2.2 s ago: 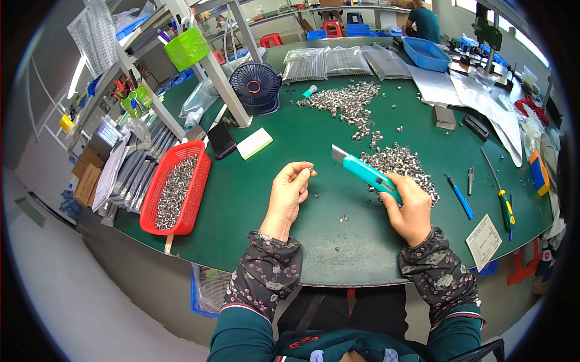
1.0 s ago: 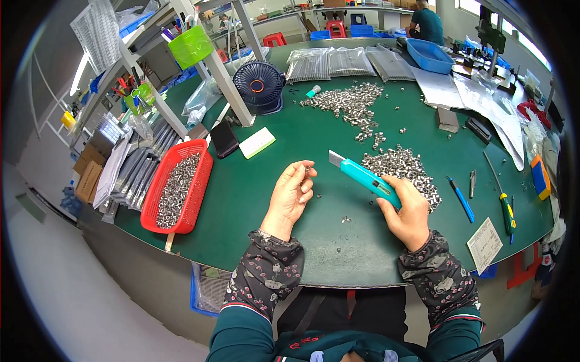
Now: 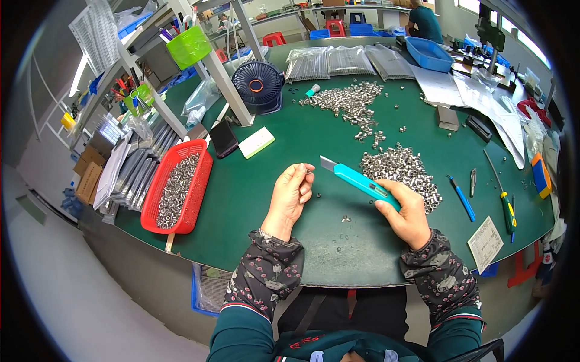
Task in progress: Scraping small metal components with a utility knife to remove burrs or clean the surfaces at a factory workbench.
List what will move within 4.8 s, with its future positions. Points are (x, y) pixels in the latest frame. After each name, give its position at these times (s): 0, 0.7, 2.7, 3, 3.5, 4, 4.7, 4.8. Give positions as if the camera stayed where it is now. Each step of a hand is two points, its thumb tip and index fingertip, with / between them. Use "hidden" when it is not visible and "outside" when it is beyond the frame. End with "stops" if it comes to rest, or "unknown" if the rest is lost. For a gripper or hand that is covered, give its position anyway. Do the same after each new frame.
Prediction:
teal utility knife: (362, 183) (358, 186) (387, 156) (387, 155) (385, 157) (358, 189) stops
left hand: (302, 166)/(311, 169) (303, 167)/(308, 166) (302, 166)/(304, 169) (362, 193)/(362, 186) (361, 186)/(358, 182) (304, 169)/(310, 169) (308, 169)/(316, 174) (309, 169)/(315, 175)
right hand: (377, 204)/(379, 184) (376, 206)/(378, 185) (395, 184)/(401, 164) (395, 180)/(402, 161) (394, 181)/(402, 162) (376, 206)/(376, 186) stops

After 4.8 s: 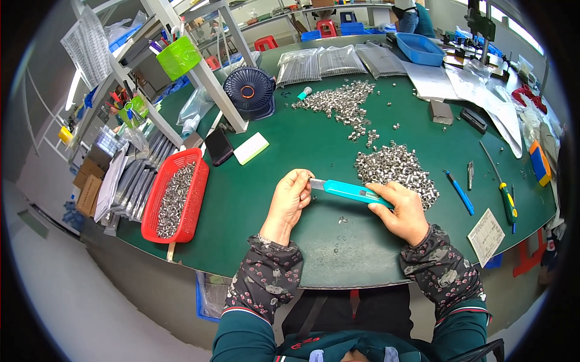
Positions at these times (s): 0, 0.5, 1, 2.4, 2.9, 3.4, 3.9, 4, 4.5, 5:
teal utility knife: (352, 192) (350, 191) (359, 182) (353, 189) (352, 191) (350, 191) (377, 164) (379, 159) (358, 184) (352, 194)
right hand: (373, 207)/(371, 187) (373, 207)/(372, 186) (378, 201)/(379, 179) (374, 206)/(374, 185) (374, 209)/(373, 187) (373, 208)/(373, 188) (390, 187)/(392, 169) (391, 183)/(393, 166) (374, 202)/(374, 182) (370, 208)/(367, 194)

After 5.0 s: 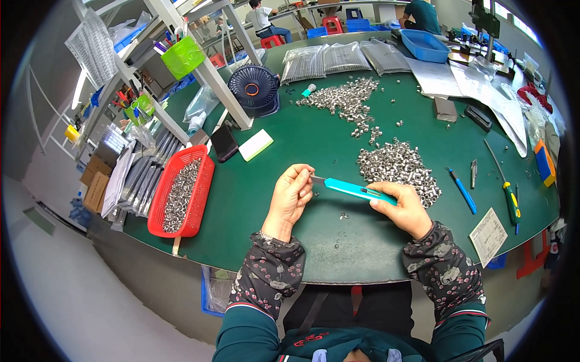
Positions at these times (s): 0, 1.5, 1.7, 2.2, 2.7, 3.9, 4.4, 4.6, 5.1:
teal utility knife: (354, 190) (377, 164) (392, 176) (475, 202) (439, 208) (448, 198) (450, 205) (447, 210) (482, 160)
left hand: (304, 170)/(310, 170) (261, 156)/(264, 157) (173, 155)/(178, 153) (280, 285)/(274, 284) (306, 256)/(306, 256) (370, 288)/(373, 280) (355, 284)/(350, 278) (361, 310)/(358, 297) (336, 166)/(334, 166)
right hand: (371, 205)/(369, 191) (397, 188)/(398, 166) (410, 203)/(413, 180) (469, 228)/(478, 220) (445, 229)/(455, 226) (451, 223)/(460, 218) (454, 226)/(462, 224) (453, 231)/(461, 229) (471, 187)/(475, 190)

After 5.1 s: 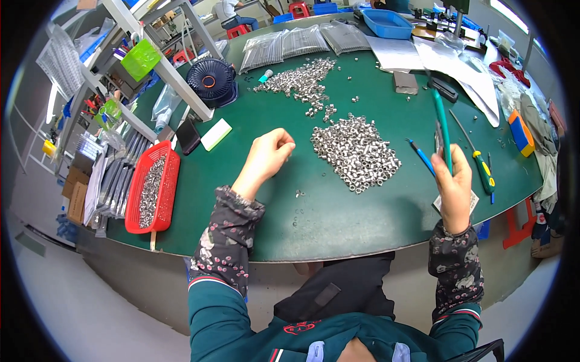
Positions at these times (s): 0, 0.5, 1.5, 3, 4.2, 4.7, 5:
teal utility knife: (442, 129) (381, 101) (338, 129) (299, 169) (302, 171) (302, 172) (308, 161)
small metal ring component: hidden (318, 131) (265, 150) (264, 162) stops
left hand: (292, 147)/(290, 147) (313, 137)/(318, 127) (258, 147)/(264, 146) (256, 155)/(263, 161) (254, 155)/(262, 154) (257, 155)/(266, 161) (254, 153)/(266, 164)
right hand: (432, 157)/(437, 160) (370, 123)/(374, 124) (348, 152)/(356, 143) (325, 182)/(327, 165) (321, 185)/(325, 171) (323, 184)/(327, 169) (326, 178)/(331, 163)

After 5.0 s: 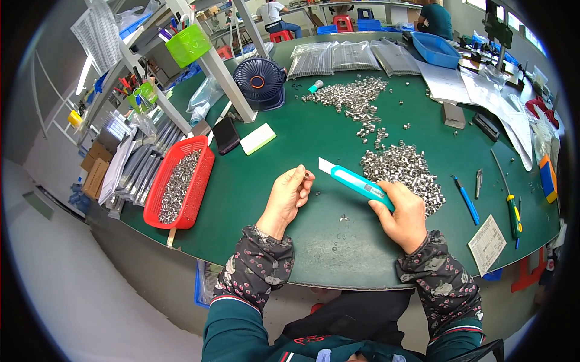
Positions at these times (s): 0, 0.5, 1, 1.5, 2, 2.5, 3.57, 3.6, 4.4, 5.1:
teal utility knife: (357, 184) (353, 190) (352, 192) (351, 193) (350, 194) (349, 196) (392, 149) (392, 150) (363, 184) (372, 174)
left hand: (300, 166)/(309, 179) (300, 167)/(309, 172) (308, 173)/(311, 164) (304, 171)/(308, 168) (302, 169)/(310, 169) (302, 169)/(310, 177) (351, 162)/(348, 159) (350, 160)/(347, 159) (314, 163)/(319, 160) (309, 159)/(320, 166)
right hand: (373, 204)/(379, 189) (371, 209)/(377, 193) (371, 210)/(376, 194) (370, 212)/(376, 195) (370, 213)/(376, 197) (368, 213)/(374, 198) (402, 174)/(410, 162) (402, 174)/(409, 162) (380, 202)/(383, 187) (386, 194)/(393, 178)

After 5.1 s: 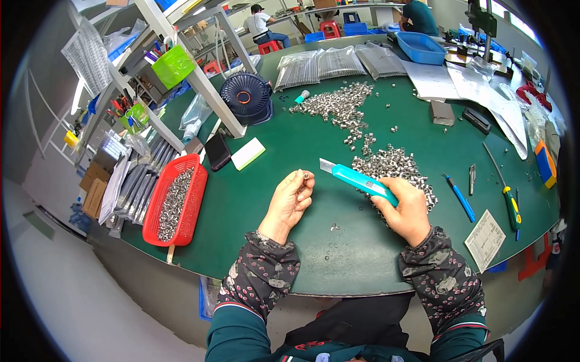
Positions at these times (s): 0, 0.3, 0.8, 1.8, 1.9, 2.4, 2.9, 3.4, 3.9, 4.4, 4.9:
teal utility knife: (360, 181) (356, 185) (352, 195) (350, 196) (350, 196) (348, 197) (350, 188) (357, 187) (357, 187) (354, 190) (352, 192)
left hand: (298, 170)/(309, 176) (300, 172)/(309, 174) (303, 173)/(310, 178) (304, 171)/(308, 183) (304, 171)/(308, 184) (305, 173)/(304, 188) (306, 175)/(299, 195) (292, 168)/(301, 176) (299, 173)/(302, 168) (305, 178)/(308, 169) (311, 182)/(309, 173)
right hand: (375, 200)/(382, 183) (374, 202)/(379, 187) (369, 209)/(372, 193) (370, 209)/(375, 193) (369, 209)/(375, 193) (371, 211)/(373, 194) (378, 203)/(380, 186) stops

